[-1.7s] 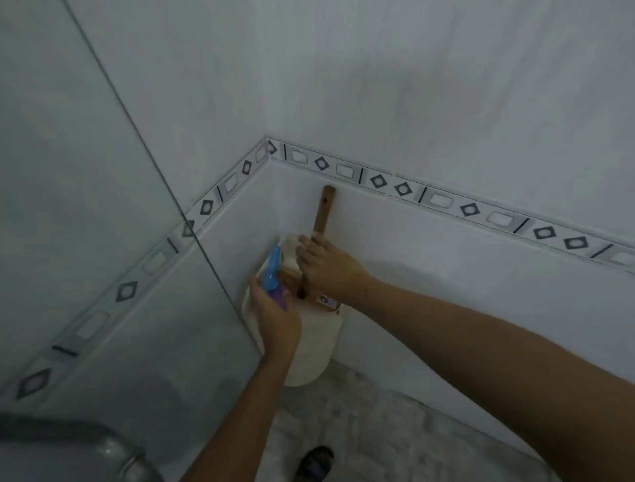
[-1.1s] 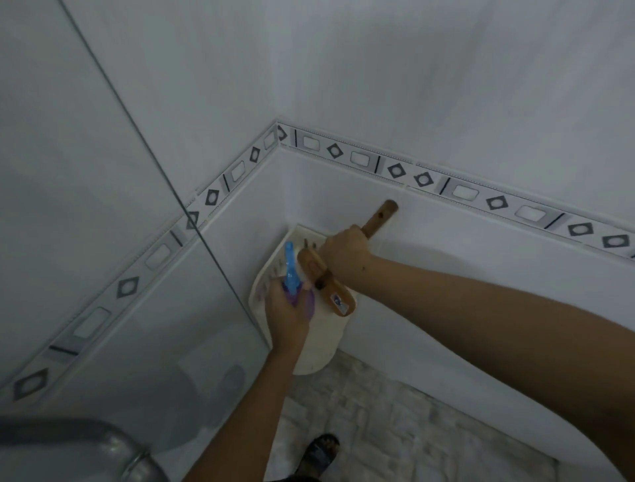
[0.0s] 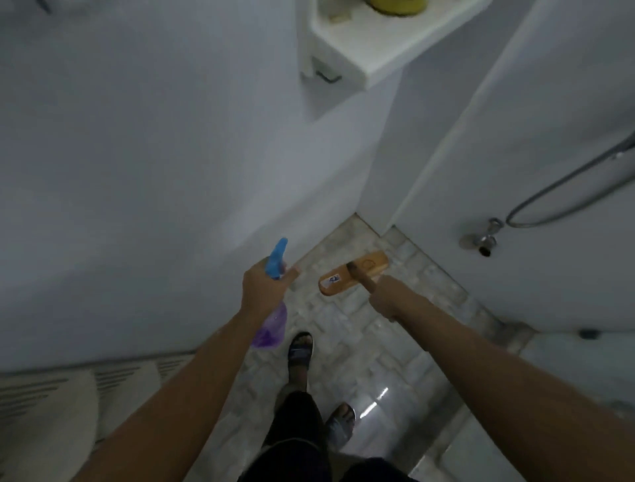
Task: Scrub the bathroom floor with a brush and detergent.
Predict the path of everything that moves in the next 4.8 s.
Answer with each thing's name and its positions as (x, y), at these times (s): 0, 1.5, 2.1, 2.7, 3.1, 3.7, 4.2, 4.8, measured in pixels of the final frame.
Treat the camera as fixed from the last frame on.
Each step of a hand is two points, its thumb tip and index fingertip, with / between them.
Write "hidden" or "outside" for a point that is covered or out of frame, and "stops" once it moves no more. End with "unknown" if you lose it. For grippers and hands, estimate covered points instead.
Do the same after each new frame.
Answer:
purple spray bottle with blue nozzle: (274, 270) (275, 298) (273, 299) (278, 296) (272, 294) (272, 297) (276, 296) (318, 272)
wooden scrub brush with handle: (359, 275) (312, 284) (307, 286) (306, 279) (319, 298) (316, 296) (326, 262) (359, 290)
left hand: (296, 269)/(283, 275) (285, 295)/(280, 298) (279, 292)/(278, 296) (286, 290)/(284, 294) (278, 287)/(279, 291) (278, 290)/(277, 293) (283, 290)/(282, 292) (328, 271)/(322, 275)
right hand: (376, 294)/(380, 288) (317, 295)/(323, 295) (311, 295)/(316, 299) (311, 284)/(314, 288) (324, 306)/(329, 311) (320, 302)/(325, 307) (328, 268)/(331, 275) (360, 295)/(361, 304)

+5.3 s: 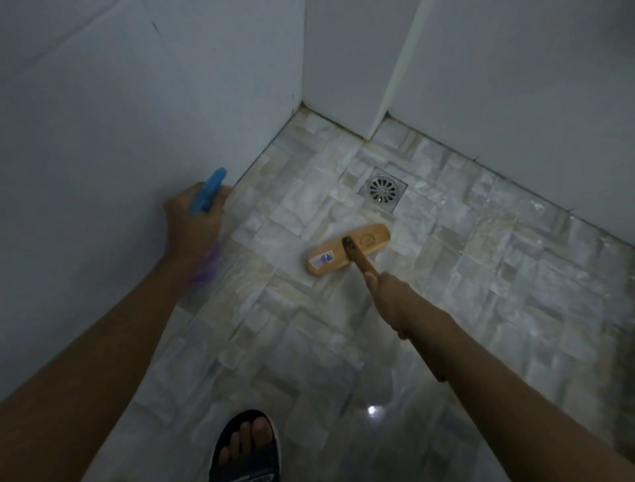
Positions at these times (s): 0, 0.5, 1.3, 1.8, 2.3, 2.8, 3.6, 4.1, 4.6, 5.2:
purple spray bottle with blue nozzle: (201, 204) (187, 197) (184, 200) (186, 200) (143, 274) (135, 332) (132, 344) (101, 362) (149, 349) (225, 322)
wooden scrub brush with handle: (355, 253) (304, 145) (350, 168) (313, 154) (252, 184) (233, 256) (194, 281) (220, 298) (291, 342) (352, 401)
left hand: (223, 184)/(216, 205) (208, 179)/(208, 187) (207, 180)/(206, 196) (207, 183)/(207, 193) (184, 261)/(176, 245) (167, 309)/(158, 323) (150, 322)/(143, 305) (121, 334)/(127, 332) (169, 331)/(170, 331) (265, 318)/(241, 332)
right hand: (365, 271)/(372, 290) (313, 157)/(322, 176) (367, 177)/(377, 185) (325, 164)/(346, 181) (261, 195)/(281, 208) (242, 266)/(264, 275) (206, 293)/(227, 300) (234, 314)/(250, 318) (307, 369)/(320, 383) (348, 422)/(348, 453)

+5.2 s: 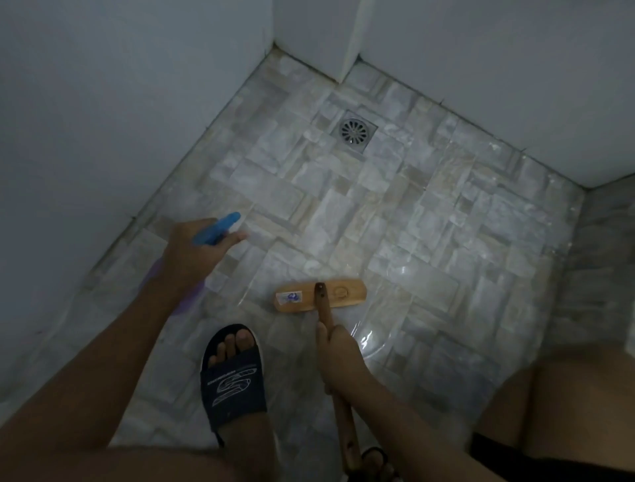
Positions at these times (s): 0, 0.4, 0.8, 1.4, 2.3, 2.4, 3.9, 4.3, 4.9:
purple spray bottle with blue nozzle: (206, 237) (246, 209) (255, 201) (295, 112) (325, 72) (321, 71) (274, 71) stops
wooden scrub brush with handle: (323, 304) (337, 254) (348, 204) (377, 141) (403, 158) (410, 136) hidden (379, 84) (384, 67)
left hand: (243, 235)/(222, 246) (279, 208)/(264, 215) (287, 204)/(275, 205) (316, 113)/(306, 120) (344, 66)/(329, 86) (339, 68)/(328, 82) (290, 62)/(284, 77) (290, 59)/(287, 67) (291, 65)/(287, 72)
right hand: (320, 321)/(320, 343) (335, 268)/(334, 283) (345, 216)/(342, 235) (373, 150)/(366, 167) (397, 165)/(389, 188) (403, 144)/(394, 166) unknown

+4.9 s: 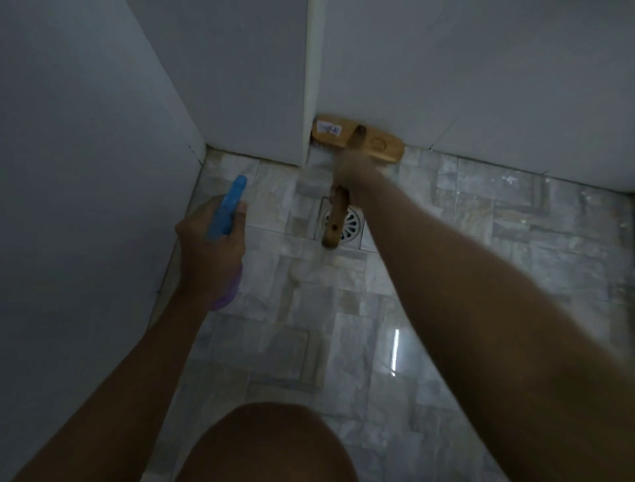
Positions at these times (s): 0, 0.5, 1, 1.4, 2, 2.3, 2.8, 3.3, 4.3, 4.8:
purple spray bottle with blue nozzle: (221, 226) (206, 219) (156, 272) (139, 276) (135, 285) (133, 288) (153, 274) (364, 225) (385, 205) (368, 199)
wooden scrub brush with handle: (356, 143) (355, 171) (281, 199) (275, 215) (245, 195) (290, 203) (263, 204) (471, 272) (466, 209) (439, 241)
left hand: (240, 205)/(238, 218) (223, 198)/(221, 218) (192, 250)/(176, 272) (156, 249)/(154, 274) (150, 256)/(151, 277) (148, 258)/(149, 279) (166, 252)/(166, 273) (401, 233)/(378, 230) (413, 194)/(393, 211) (395, 185)/(378, 202)
right hand: (339, 167)/(330, 174) (349, 201)/(348, 200) (286, 225)/(281, 234) (280, 225)/(305, 239) (258, 200)/(296, 212) (307, 211)/(339, 221) (273, 215)/(301, 228) (470, 292)/(469, 309) (467, 223)/(462, 232) (438, 257)/(430, 261)

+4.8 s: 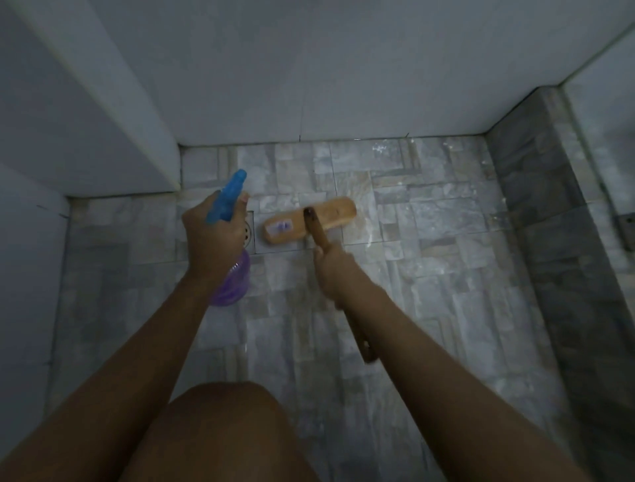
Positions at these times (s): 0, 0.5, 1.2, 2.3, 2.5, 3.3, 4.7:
purple spray bottle with blue nozzle: (222, 210) (224, 218) (227, 216) (269, 219) (334, 213) (367, 205) (310, 189)
wooden scrub brush with handle: (316, 227) (332, 244) (338, 247) (398, 237) (436, 254) (437, 251) (445, 156)
left hand: (241, 190)/(238, 209) (242, 198)/(239, 218) (246, 197)/(242, 212) (302, 210)/(285, 219) (368, 221)/(352, 218) (401, 209)/(376, 216) (332, 170)/(323, 189)
right hand: (315, 242)/(318, 247) (330, 262)/(337, 273) (335, 266)/(342, 279) (394, 252)/(398, 267) (433, 266)/(433, 285) (434, 263)/(433, 280) (443, 169)/(441, 185)

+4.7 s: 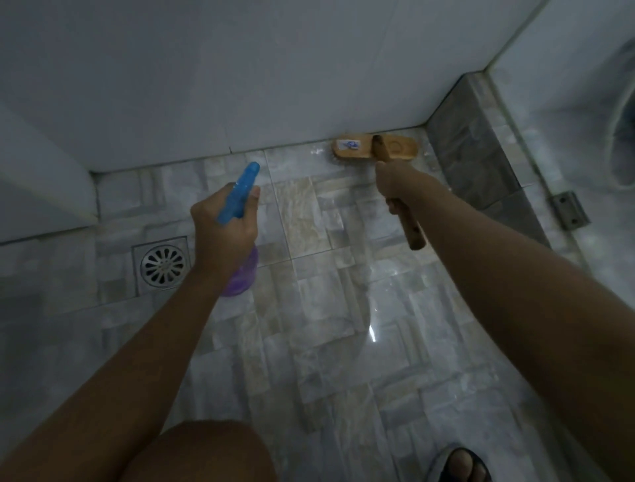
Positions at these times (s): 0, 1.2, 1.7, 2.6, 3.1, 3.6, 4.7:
purple spray bottle with blue nozzle: (232, 209) (219, 201) (220, 202) (316, 225) (380, 215) (378, 214) (293, 162)
wooden scrub brush with handle: (381, 153) (354, 145) (364, 139) (438, 257) (446, 252) (444, 248) (422, 159)
left hand: (252, 185)/(249, 207) (240, 178)/(237, 198) (240, 178)/(238, 198) (348, 219)/(321, 230) (411, 210)/(379, 228) (405, 202)/(376, 223) (319, 142)/(314, 160)
right hand: (381, 167)/(383, 183) (361, 168)/(364, 184) (373, 162)/(379, 171) (440, 270)/(442, 287) (446, 264)/(446, 283) (442, 261)/(443, 278) (423, 173)/(426, 193)

